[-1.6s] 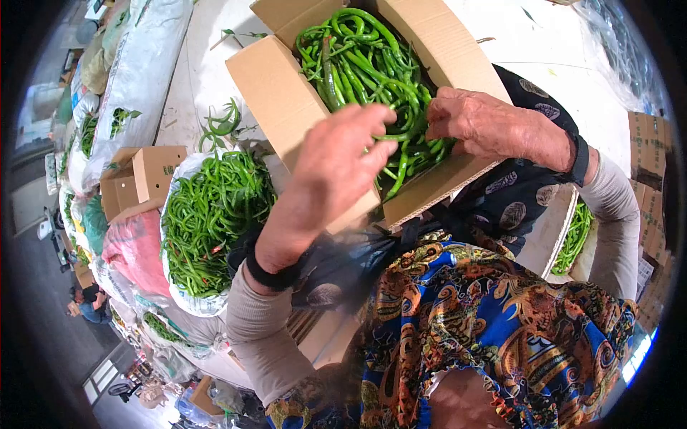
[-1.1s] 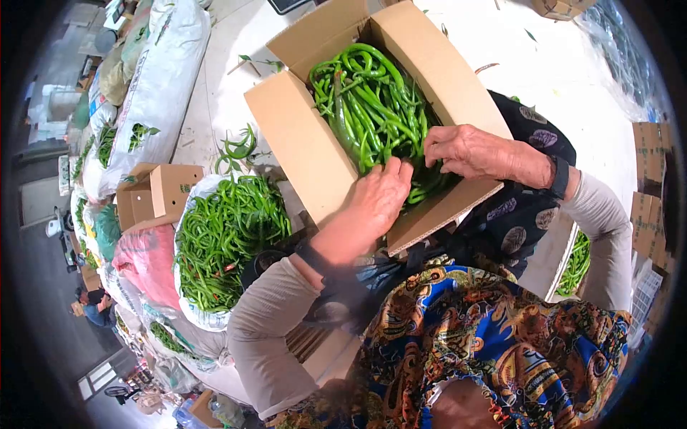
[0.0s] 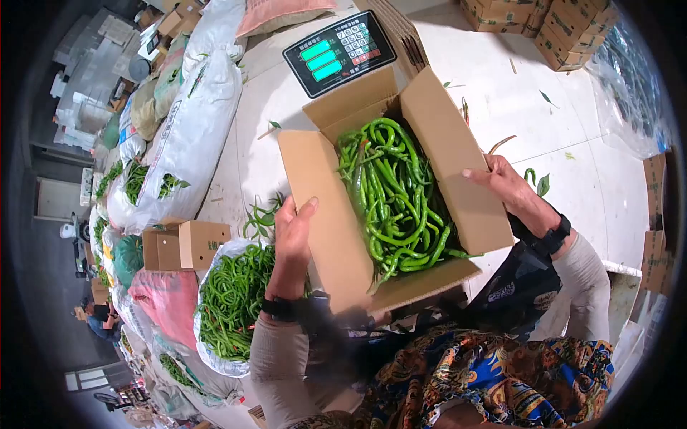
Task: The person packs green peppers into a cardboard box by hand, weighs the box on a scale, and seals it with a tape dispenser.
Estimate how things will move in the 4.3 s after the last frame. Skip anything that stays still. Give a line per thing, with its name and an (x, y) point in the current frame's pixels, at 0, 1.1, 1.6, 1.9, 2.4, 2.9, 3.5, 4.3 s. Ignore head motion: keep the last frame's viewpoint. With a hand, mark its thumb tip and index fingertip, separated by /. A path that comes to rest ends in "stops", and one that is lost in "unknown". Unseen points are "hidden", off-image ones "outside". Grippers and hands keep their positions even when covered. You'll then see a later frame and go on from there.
right hand: (465, 172)/(456, 167) (497, 136)/(491, 139) (497, 142)/(490, 146) (496, 145)/(489, 150) stops

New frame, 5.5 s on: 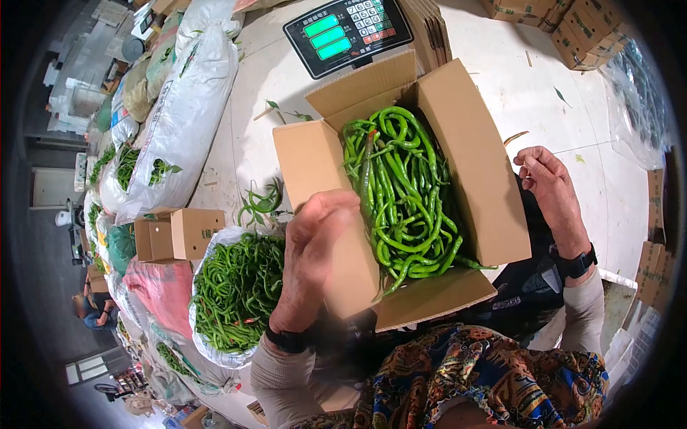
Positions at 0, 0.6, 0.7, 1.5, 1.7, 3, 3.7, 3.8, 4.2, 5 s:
bunch of green peppers: hidden hidden hidden hidden hidden hidden (242, 303) (224, 311) (198, 312) (277, 303)
left hand: (344, 213)/(354, 199) (345, 217)/(353, 200) (346, 217)/(354, 200) (306, 212)/(310, 194) (247, 211)/(253, 189) (267, 307)/(238, 303) (248, 309)/(244, 307) (231, 317)/(226, 313) (198, 317)/(199, 310) (236, 300)/(249, 290)
right hand: (528, 158)/(522, 161) (529, 158)/(522, 162) (530, 159)/(523, 162) (531, 158)/(521, 162) (527, 157)/(516, 159) (434, 324)/(424, 316) (429, 318)/(417, 307) (425, 321)/(413, 310) (412, 326)/(397, 318) (367, 372)/(343, 272)

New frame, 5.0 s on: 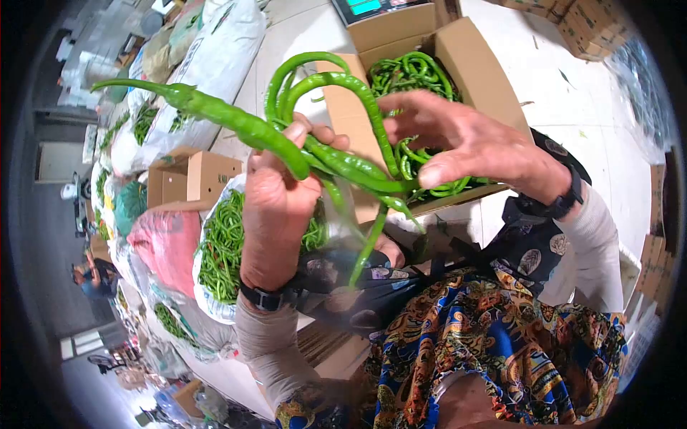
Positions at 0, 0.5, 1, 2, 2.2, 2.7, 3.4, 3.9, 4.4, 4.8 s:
bunch of green peppers: (322, 139) (410, 107) (414, 99) (435, 116) (442, 116) (444, 121) (453, 119) (432, 141) (430, 147) hidden
short green pepper piece: hidden hidden hidden (384, 83) (398, 94) (432, 112) (455, 125) (569, 64) hidden hidden
long curved green pepper: hidden hidden hidden hidden hidden hidden hidden hidden (425, 146) (412, 108)
left hand: (282, 131)/(297, 126) (384, 107)/(388, 93) (382, 104)/(385, 94) (416, 97)/(417, 74) (421, 99)/(424, 72) (419, 101)/(444, 71) (435, 123)/(452, 85) (397, 105)/(398, 97) (413, 111)/(417, 108) (405, 80)/(403, 62)
right hand: (417, 182)/(386, 109) (446, 140)/(421, 123) (450, 121)/(432, 111) (463, 136)/(451, 132) (470, 144)/(446, 132) (461, 138)/(454, 123) (482, 112)/(474, 118) (576, 71)/(567, 71) (458, 151)/(449, 135) (454, 132)/(446, 128)

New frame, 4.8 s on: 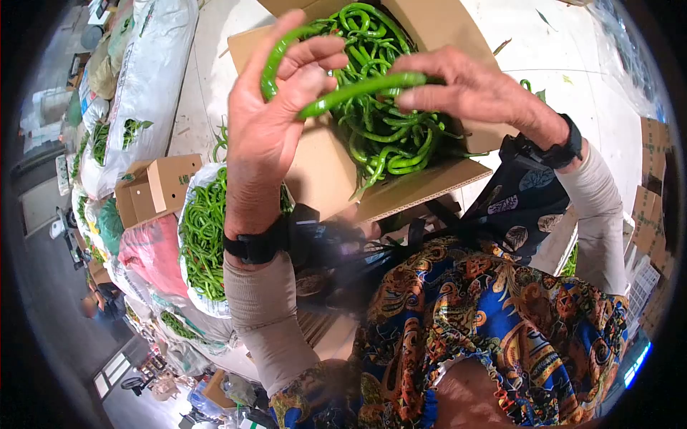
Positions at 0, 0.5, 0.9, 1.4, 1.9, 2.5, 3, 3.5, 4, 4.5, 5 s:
long curved green pepper: (333, 97) (390, 102) (385, 77) (328, 31) (318, 27) stops
left hand: (315, 60)/(317, 30) (358, 76)/(356, 45) (398, 89)/(383, 70) (314, 19)/(310, 10) (366, 111)/(360, 81) (358, 97)/(376, 75) (325, 101)/(346, 83) (344, 108)/(358, 93) (369, 56)/(339, 24) (356, 91)/(348, 66) (341, 119)/(343, 111)
right hand: (402, 112)/(394, 103) (424, 107)/(413, 105) (418, 66)/(412, 53) (436, 117)/(427, 98) (436, 115)/(436, 103) (433, 97)/(422, 81) (422, 115)/(411, 100) (426, 134)/(430, 128) (400, 114)/(398, 87) (434, 115)/(422, 97) (419, 120)/(421, 110)

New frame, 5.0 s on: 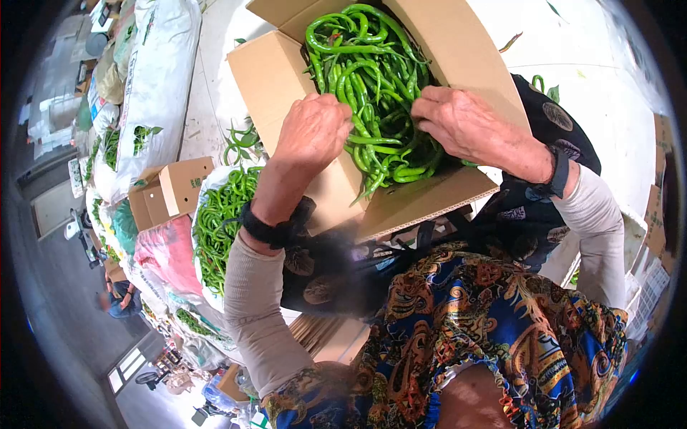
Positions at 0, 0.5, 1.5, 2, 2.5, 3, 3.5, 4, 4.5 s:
curved green pepper: hidden hidden hidden hidden hidden hidden (349, 55) (358, 59) (369, 75)
left hand: (344, 128)/(346, 119) (375, 104)/(368, 99) (370, 157)/(371, 143) (255, 103)/(223, 83) (249, 94)/(228, 80) (240, 97)/(227, 84) (335, 63)/(335, 42) (341, 49)/(349, 40) (351, 69)/(364, 61)
right hand: (425, 127)/(427, 117) (409, 109)/(411, 89) (435, 124)/(429, 122) (486, 33)/(484, 9) (490, 33)/(488, 5) (483, 34)/(480, 8) (471, 46)/(463, 25) (463, 72)/(458, 55) (413, 127)/(407, 108)

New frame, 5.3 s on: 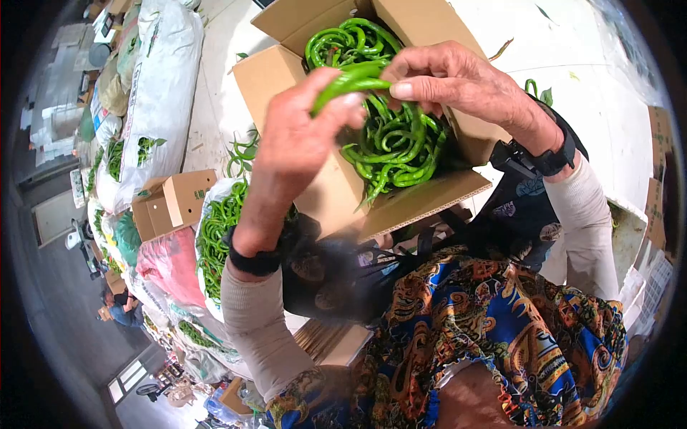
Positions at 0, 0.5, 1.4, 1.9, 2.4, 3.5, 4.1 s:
curved green pepper: (349, 84) (222, 221) hidden hidden hidden hidden hidden
left hand: (350, 100)/(354, 84) (211, 245)/(207, 237) (386, 120)/(367, 123) (397, 129)/(381, 123) (344, 90)/(344, 84) (291, 77)/(287, 71) (290, 81)/(230, 41)
right hand: (396, 91)/(391, 99) (420, 153)/(411, 144) (432, 151)/(426, 149) (431, 157)/(426, 154) (430, 149)/(418, 141) (472, 53)/(462, 32) (465, 45)/outside

